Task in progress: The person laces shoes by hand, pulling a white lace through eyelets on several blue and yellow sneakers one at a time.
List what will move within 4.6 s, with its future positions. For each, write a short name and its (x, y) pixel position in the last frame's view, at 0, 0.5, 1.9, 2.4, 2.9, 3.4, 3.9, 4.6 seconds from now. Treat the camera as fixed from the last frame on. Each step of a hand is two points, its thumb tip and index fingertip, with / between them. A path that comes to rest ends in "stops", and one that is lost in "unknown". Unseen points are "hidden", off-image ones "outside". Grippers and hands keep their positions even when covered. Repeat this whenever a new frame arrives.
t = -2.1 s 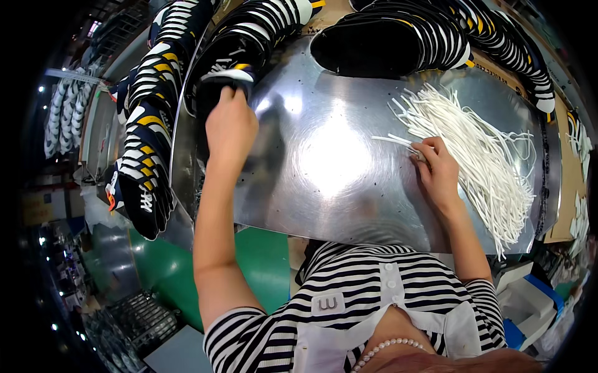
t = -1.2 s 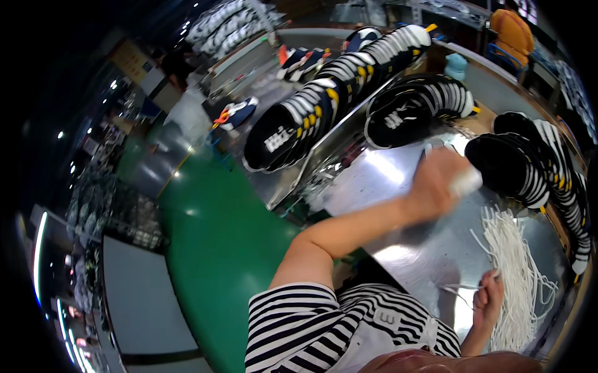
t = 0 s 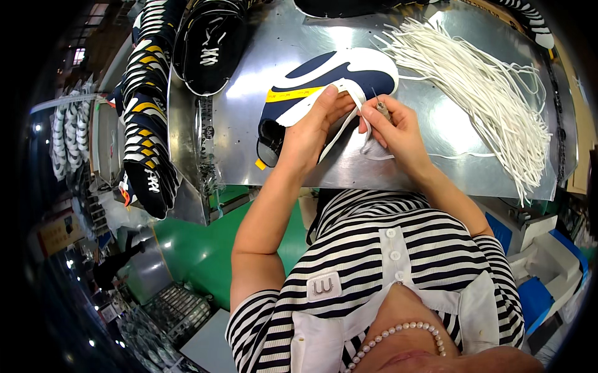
navy, white and yellow shoe upper: (325, 93) (336, 104) (342, 97) (330, 81) (264, 28) (369, 107) stops
white shoelace: (366, 135) (369, 138) (377, 148) (361, 94) (375, 134) (400, 124) (401, 95) (388, 98)
small lacing hook tool: (382, 109) (389, 123) (415, 72) (388, 104) (451, 209) (423, 92) (422, 133) hidden
left hand: (330, 87)/(347, 88) (351, 106)/(351, 99) (361, 136)/(352, 116) (348, 114)/(350, 106) (267, 64)/(257, 55) (381, 118)/(377, 107) (393, 107)/(380, 111) (384, 126)/(387, 116)
right hand: (363, 110)/(358, 115) (368, 124)/(368, 126) (390, 78)/(396, 67) (363, 110)/(364, 104) (438, 206)/(439, 200) (403, 97)/(402, 93) (413, 130)/(415, 127) (392, 121)/(399, 117)

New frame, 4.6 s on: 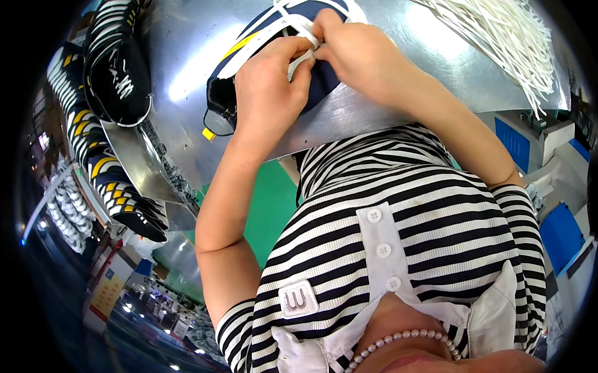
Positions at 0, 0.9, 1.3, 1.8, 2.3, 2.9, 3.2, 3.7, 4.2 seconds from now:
navy, white and yellow shoe upper: (278, 56) (277, 56) (279, 58) (314, 36) (296, 33) (297, 48) (299, 46) (309, 38) (308, 49)
white shoelace: (301, 26) (340, 97) (324, 99) (309, 40) (345, 37) (340, 56) (337, 55) (340, 64) (358, 58)
small lacing hook tool: hidden (367, 2) (368, 9) (401, 6) (375, 1) (347, 21) (373, 26) hidden hidden
left hand: (310, 62)/(309, 49) (288, 55)/(292, 53) (268, 52)/(262, 47) (237, 108)/(233, 97) (324, 8)/outside (320, 23)/(315, 28) (314, 29)/(306, 29) (319, 30)/(323, 45) (325, 45)/(325, 36)
right hand: (321, 51)/(329, 42) (326, 26)/outside (329, 29)/(346, 8) (374, 20)/outside (349, 17)/(344, 10) (330, 29)/outside (345, 23)/(352, 18) (336, 29)/(338, 17) outside

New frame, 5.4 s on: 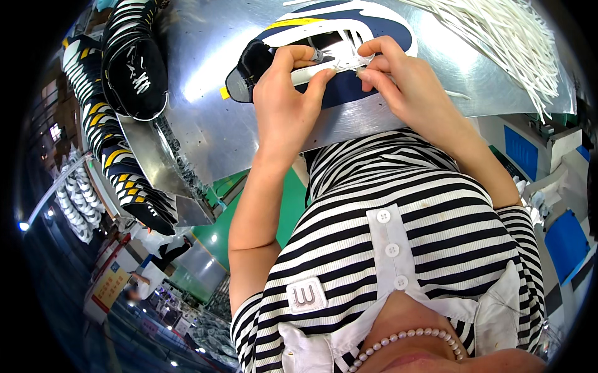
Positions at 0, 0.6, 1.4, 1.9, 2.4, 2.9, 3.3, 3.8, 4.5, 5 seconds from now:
navy, white and yellow shoe upper: (320, 54) (304, 66) (321, 69) (305, 78) (311, 76) (307, 77) (317, 64) (317, 44) (267, 20) (302, 52)
white shoelace: (346, 56) (322, 49) (356, 69) (352, 77) (355, 81) (348, 71) (345, 61) (349, 39) (321, 10) (340, 48)
small lacing hook tool: (368, 65) hidden hidden (329, 31) (355, 55) (384, 46) (417, 46) (382, 55) (379, 32) (377, 45)
left hand: (330, 71)/(309, 58) (325, 79)/(321, 75) (333, 98)/(322, 91) (316, 64)/(286, 48) (316, 65)/(289, 50) (312, 64)/(289, 46) (330, 99)/(304, 71) (348, 66)/(330, 53) (318, 55)/(317, 39) (323, 60)/(318, 53)
right hand: (364, 72)/(365, 57) (334, 76)/(339, 54) (361, 12)/(346, 3) (311, 49)/(309, 46) (344, 62)/(347, 55) (361, 53)/(360, 38) (379, 59)/(389, 53) (368, 67)/(377, 54) (342, 45)/(348, 43) (354, 61)/(351, 52)

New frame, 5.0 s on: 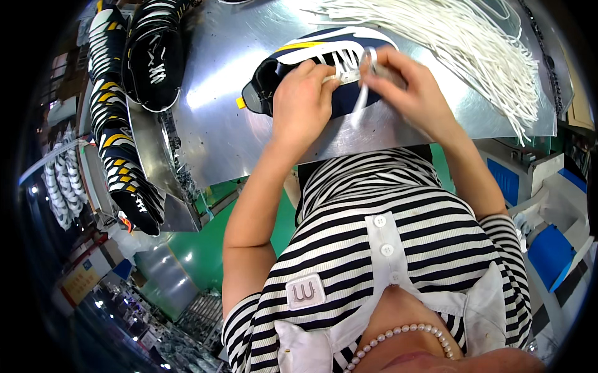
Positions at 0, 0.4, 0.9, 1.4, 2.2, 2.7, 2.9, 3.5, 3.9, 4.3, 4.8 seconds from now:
navy, white and yellow shoe upper: (320, 71) (320, 74) (327, 73) (329, 74) (322, 82) (339, 79) (330, 88) (327, 89) (322, 90) (326, 88) (328, 88)
white shoelace: (355, 71) (350, 65) (353, 64) (354, 64) (347, 104) (350, 89) (351, 83) (351, 84) (353, 88) (343, 93) (351, 87)
small lacing hook tool: (385, 73) (371, 47) (384, 93) (386, 95) (381, 74) (377, 61) (375, 56) (361, 51) (380, 73) (377, 68) (374, 62)
left hand: (335, 81)/(332, 75) (346, 89)/(333, 79) (352, 90)/(334, 82) (356, 94)/(339, 85) (336, 104)/(339, 102) (352, 109)/(346, 89) (338, 86)/(311, 62) (335, 66)/(316, 59) (343, 80)/(317, 60) (336, 84)/(324, 61) (336, 88)/(309, 51)
right hand: (365, 84)/(362, 76) (358, 49)/(356, 33) (377, 94)/(380, 89) (376, 95)/(379, 90) (354, 92)/(349, 78) unknown

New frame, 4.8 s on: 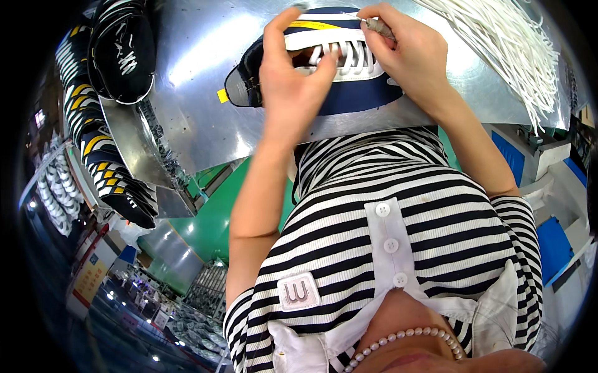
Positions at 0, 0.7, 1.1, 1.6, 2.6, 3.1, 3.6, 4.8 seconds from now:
navy, white and yellow shoe upper: (322, 60) (324, 47) (324, 48) (315, 43) (328, 66) (317, 76) (155, 70) (130, 84)
white shoelace: (351, 59) (344, 46) (346, 47) (332, 34) (357, 62) (341, 68) hidden hidden
white shoelace: hidden hidden hidden hidden hidden hidden outside (425, 55)
small lacing hook tool: (378, 28) (368, 101) (373, 75) (360, 43) (373, 15) (363, 27) hidden (444, 14)
left hand: (333, 59)/(296, 17) (309, 26)/(295, 13) (326, 87)/(313, 68) (336, 69)/(315, 59) (335, 99)/(331, 80) (273, 130)/(263, 113) (120, 60)/(123, 63) unknown
right hand: (369, 31)/(370, 21) (349, 110)/(338, 99) (353, 84)/(357, 79) (340, 50)/(340, 41) (364, 17)/(366, 7) (342, 30)/(343, 16) outside (423, 26)/(408, 11)

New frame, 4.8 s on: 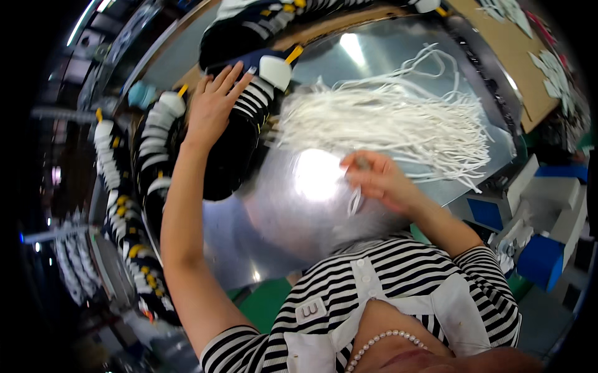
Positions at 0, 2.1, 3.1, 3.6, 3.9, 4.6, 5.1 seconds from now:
navy, white and yellow shoe upper: (257, 71) (276, 214) (277, 224) (274, 230) (276, 235) (269, 215) (249, 225)
white shoelace: (355, 200) (316, 223) (315, 236) (313, 239) (318, 240) (305, 229) (329, 208)
small lacing hook tool: (363, 164) (326, 203) (323, 216) (319, 215) (323, 199) (332, 162) (376, 250)
stack of unlaced shoe uppers: (235, 138) (217, 193) (217, 193) (217, 193) (217, 193) (217, 193) hidden
left hand: (224, 102)/(249, 73) (269, 207)/(291, 200) (292, 218)/(291, 211) (296, 222)/(294, 214) (300, 226)/(300, 219) (287, 226)/(280, 219) (254, 224)/(245, 210)
right hand: (350, 182)/(341, 173) (306, 210)/(306, 213) (313, 221)/(314, 213) (312, 218)/(316, 211) (302, 211)/(302, 200) (313, 172)/(316, 157) (366, 257)/(363, 251)

